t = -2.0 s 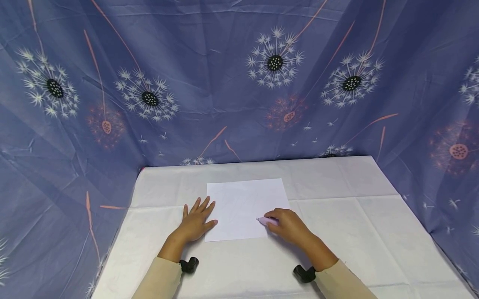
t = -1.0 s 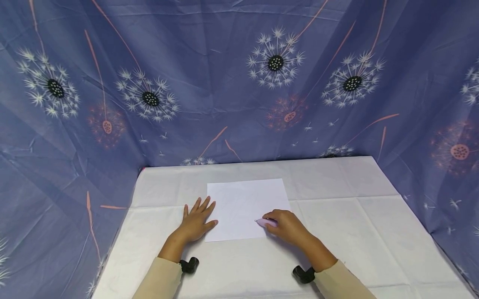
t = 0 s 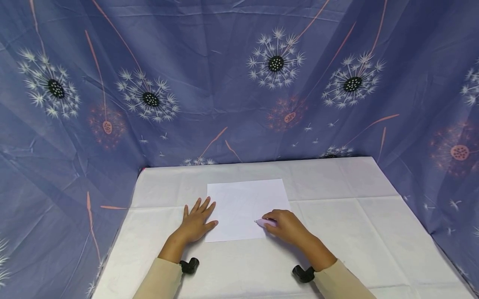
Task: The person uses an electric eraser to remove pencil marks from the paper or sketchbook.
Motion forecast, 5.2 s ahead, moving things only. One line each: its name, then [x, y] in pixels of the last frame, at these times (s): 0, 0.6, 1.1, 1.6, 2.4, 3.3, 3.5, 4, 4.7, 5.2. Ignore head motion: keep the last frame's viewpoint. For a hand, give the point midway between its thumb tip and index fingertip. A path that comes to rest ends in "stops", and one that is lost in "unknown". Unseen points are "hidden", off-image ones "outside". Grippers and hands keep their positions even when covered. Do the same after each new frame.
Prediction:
right hand: [268, 224] [268, 224] [267, 223] [266, 221] [266, 220] [266, 220] [266, 219] [266, 217] stops

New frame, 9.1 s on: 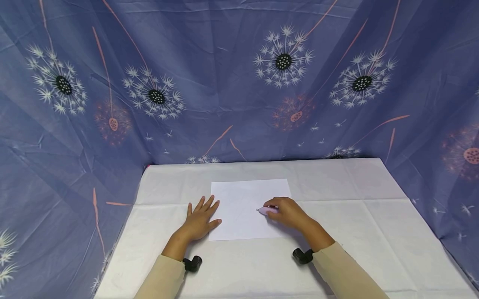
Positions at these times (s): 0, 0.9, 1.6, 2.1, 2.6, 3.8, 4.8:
light purple electric eraser: [266, 210] [267, 206] [268, 205] [269, 202] [267, 204] [269, 199] [268, 200]
right hand: [270, 211] [271, 206] [272, 204] [272, 204] [271, 205] [272, 201] [272, 201]

